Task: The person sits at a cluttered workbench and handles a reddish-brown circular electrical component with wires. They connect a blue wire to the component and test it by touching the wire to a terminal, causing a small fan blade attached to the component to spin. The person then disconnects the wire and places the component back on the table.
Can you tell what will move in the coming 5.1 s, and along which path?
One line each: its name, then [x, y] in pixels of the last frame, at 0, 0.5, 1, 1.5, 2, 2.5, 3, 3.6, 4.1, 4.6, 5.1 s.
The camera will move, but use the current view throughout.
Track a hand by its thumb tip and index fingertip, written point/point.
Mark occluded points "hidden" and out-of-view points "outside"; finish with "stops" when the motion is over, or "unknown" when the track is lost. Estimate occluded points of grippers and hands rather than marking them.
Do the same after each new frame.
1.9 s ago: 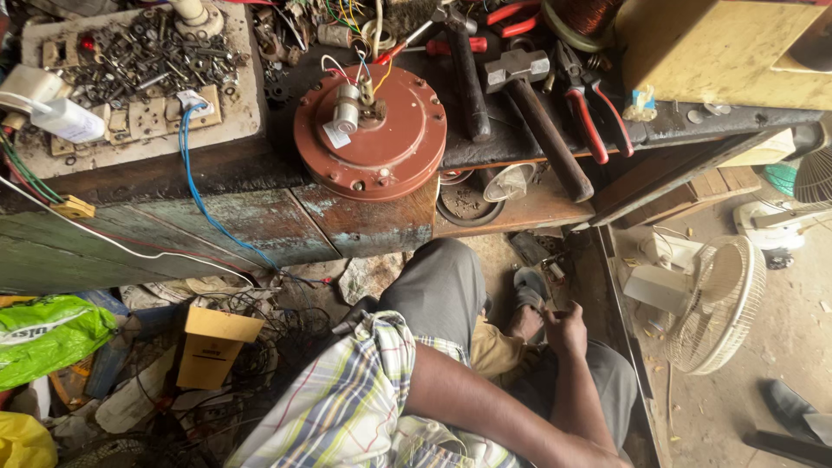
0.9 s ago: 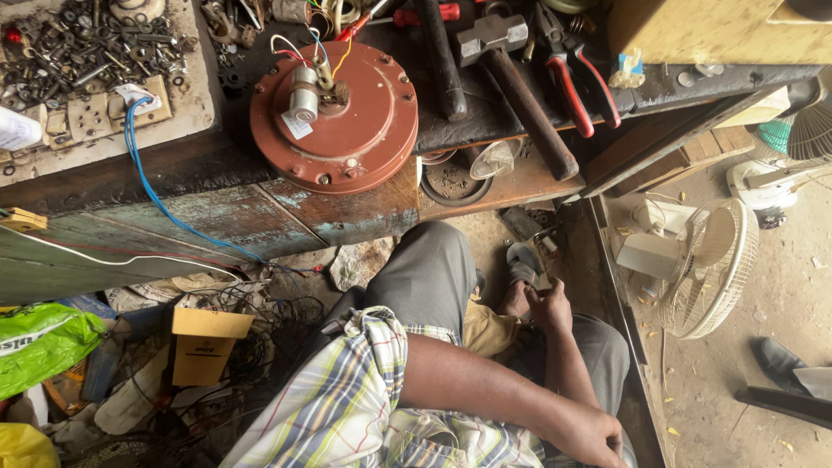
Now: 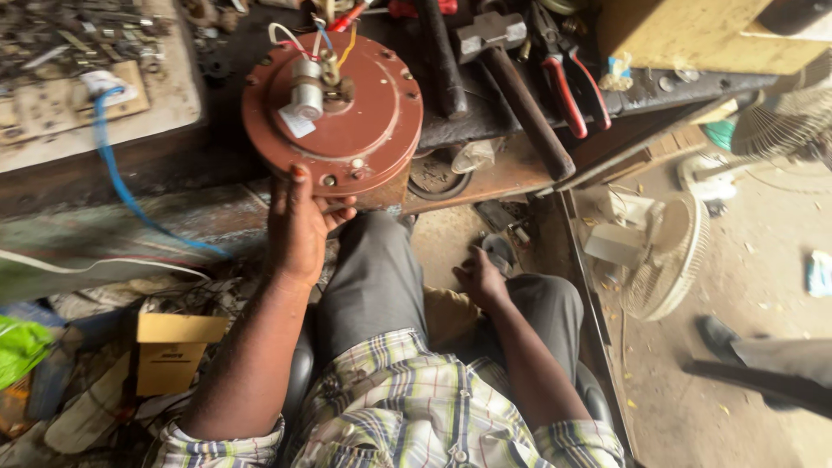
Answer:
reddish-brown round fan motor with capacitor: [333, 110] [324, 127] [361, 133] [355, 144] [356, 149] [355, 151] [357, 149] [337, 136] [335, 103] [337, 94] [547, 342]
left hand: [296, 167]/[312, 154] [318, 172]/[331, 161] [349, 198]/[336, 182] [347, 206]/[331, 174] [348, 213]/[331, 180] [348, 217]/[329, 182] [352, 221]/[336, 200] [339, 195]/[352, 176] [351, 157]/[358, 137] [346, 168]/[354, 143] [523, 390]/[538, 341]
right hand: [455, 272]/[472, 248] [451, 283]/[467, 258] [447, 282]/[460, 258] [446, 282]/[459, 259] [446, 282]/[459, 258] [446, 282]/[458, 258] [445, 281]/[457, 258] [446, 280]/[457, 257] [444, 275]/[461, 251] [456, 295]/[477, 269] [662, 438]/[615, 360]

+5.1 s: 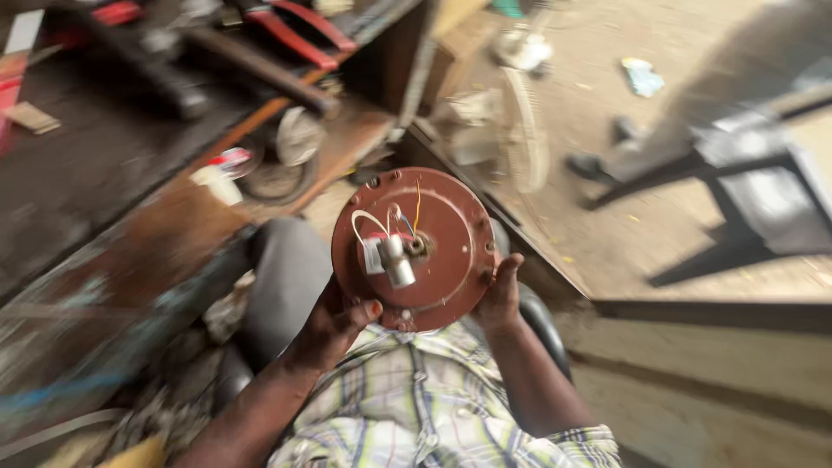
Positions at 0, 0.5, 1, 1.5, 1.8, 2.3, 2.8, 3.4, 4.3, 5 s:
reddish-brown round fan motor with capacitor: [415, 248] [472, 264] [478, 263] [477, 250] [488, 251] [482, 252] [482, 256] [480, 267] [484, 270] [492, 271]
left hand: [373, 306]/[377, 255] [404, 250]/[436, 239] [447, 236]/[453, 236] [455, 219]/[460, 225] [464, 222]/[466, 231] [464, 223]/[461, 232] [464, 228]/[462, 234] [463, 238]/[459, 245] [464, 242]/[463, 248] [476, 244]/[471, 250]
right hand: [520, 262]/[460, 225] [549, 300]/[519, 250] [537, 271]/[507, 261] [520, 264]/[512, 252] [508, 263]/[517, 247] [508, 262]/[509, 254] [499, 257]/[504, 256] [500, 284]/[496, 265] [510, 284]/[512, 281] [503, 266]/[513, 288]

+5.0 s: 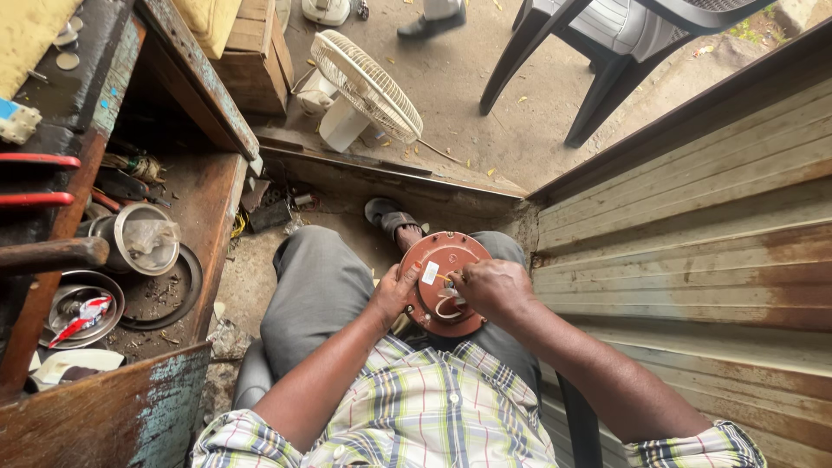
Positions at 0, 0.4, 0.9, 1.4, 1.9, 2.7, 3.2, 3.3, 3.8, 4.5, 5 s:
reddish-brown round fan motor with capacitor: [446, 282] [450, 285] [450, 285] [452, 282] [449, 283] [453, 283] [449, 283] [450, 287] [373, 334] outside outside
left hand: [416, 265]/[420, 268] [421, 266]/[424, 268] [420, 265]/[423, 268] [422, 263]/[424, 266] [419, 264]/[422, 269] [421, 264]/[425, 266] [414, 270]/[421, 265] [416, 272]/[422, 266] [322, 338]/[338, 321] outside outside
right hand: [449, 276]/[473, 288] [458, 288]/[476, 285] [452, 280]/[478, 282] [469, 284]/[469, 275] [481, 291]/[473, 281] [484, 285]/[499, 283] [505, 315]/[503, 312] [510, 316]/[506, 311] [469, 307]/[456, 299] outside outside

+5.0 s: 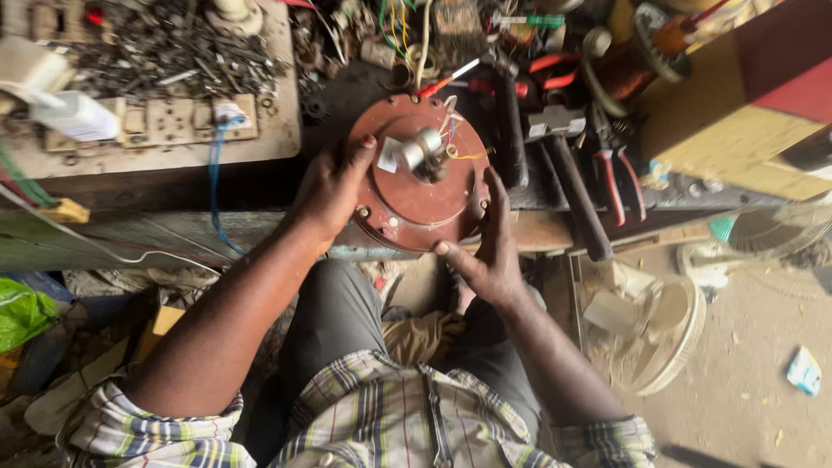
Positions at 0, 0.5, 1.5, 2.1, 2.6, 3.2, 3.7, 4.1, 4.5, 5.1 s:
reddish-brown round fan motor with capacitor: [417, 173] [434, 138] [434, 161] [440, 178] [443, 172] [436, 167] [440, 157] stops
left hand: [366, 141]/[377, 140] [383, 120]/[378, 120] [382, 134]/[382, 129] [374, 144]/[383, 151] [383, 139]/[375, 164] [384, 141]/[378, 137] [442, 138]/[438, 96] [449, 139]/[443, 114] [458, 139]/[441, 91] [454, 150]/[459, 120]
right hand: [438, 252]/[492, 173] [479, 218]/[512, 117] [485, 227]/[506, 143] [537, 192]/[517, 149] [537, 192]/[517, 149] [535, 152]/[508, 122] [540, 156]/[504, 126] [539, 150]/[507, 122] [537, 150]/[507, 123] [532, 148]/[504, 125]

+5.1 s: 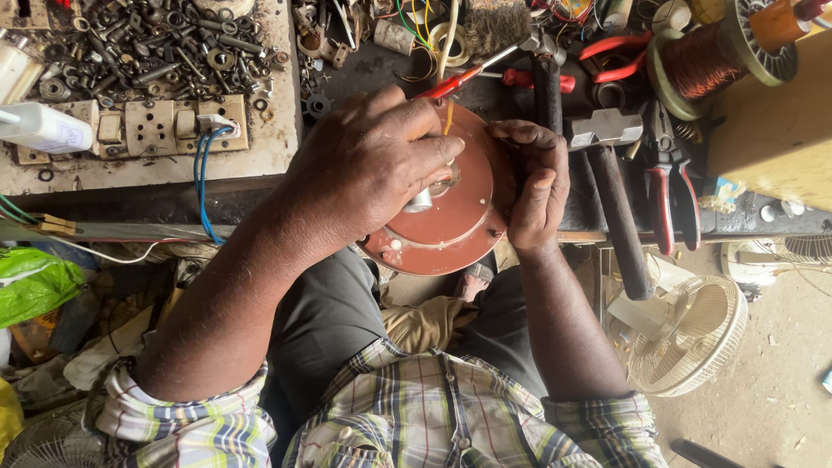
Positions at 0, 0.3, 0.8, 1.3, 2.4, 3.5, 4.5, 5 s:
left hand: [448, 180]/[455, 143] [449, 170]/[420, 162] [419, 186]/[411, 111] [357, 211]/[362, 121] [361, 196]/[373, 140] [365, 192]/[364, 145] [371, 197]/[362, 147] [373, 196]/[366, 147]
right hand: [548, 181]/[518, 136] [545, 179]/[516, 135] [550, 179]/[519, 134] [558, 165]/[517, 130] [547, 176]/[511, 141] [545, 143]/[566, 85] [447, 177]/[430, 158] [439, 170]/[473, 153]

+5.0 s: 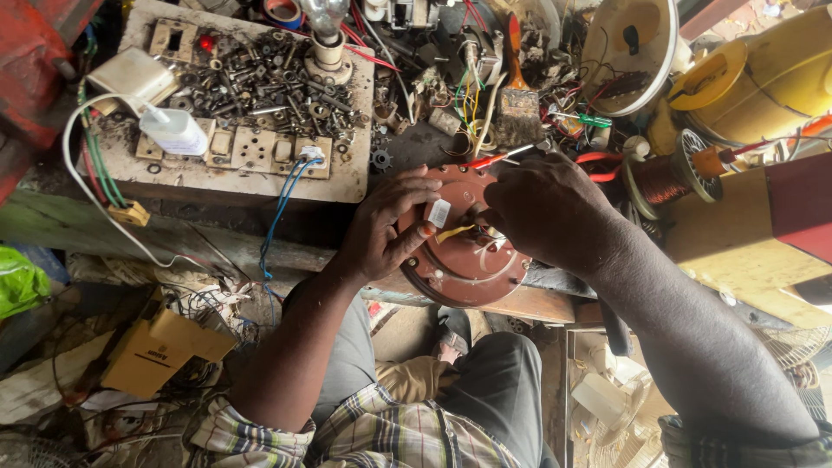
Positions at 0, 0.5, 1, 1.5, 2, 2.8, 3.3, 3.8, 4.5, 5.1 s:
reddish-brown round fan motor with capacitor: [464, 234] [475, 228] [473, 228] [473, 229] [485, 236] stops
blue wire with white plug: [272, 224] [272, 224] [272, 224] [272, 224] [272, 224] [272, 224] [272, 224] [282, 207] [288, 314] [299, 410]
left hand: [437, 230]/[436, 195] [439, 225]/[432, 197] [442, 222]/[434, 196] [435, 246]/[428, 216] [187, 212]/[172, 191] [266, 177]/[267, 172] [267, 212]/[259, 209] [304, 279]/[279, 269] [403, 346]/[417, 358] outside/[195, 452]
right hand: [486, 222]/[512, 214] [487, 207]/[513, 202] [477, 207]/[494, 199] [517, 331]/[531, 315] [512, 359]/[518, 344] [478, 370]/[484, 353] [485, 377]/[488, 362] [462, 372]/[466, 356] [471, 333]/[416, 334] [613, 348]/[600, 349]

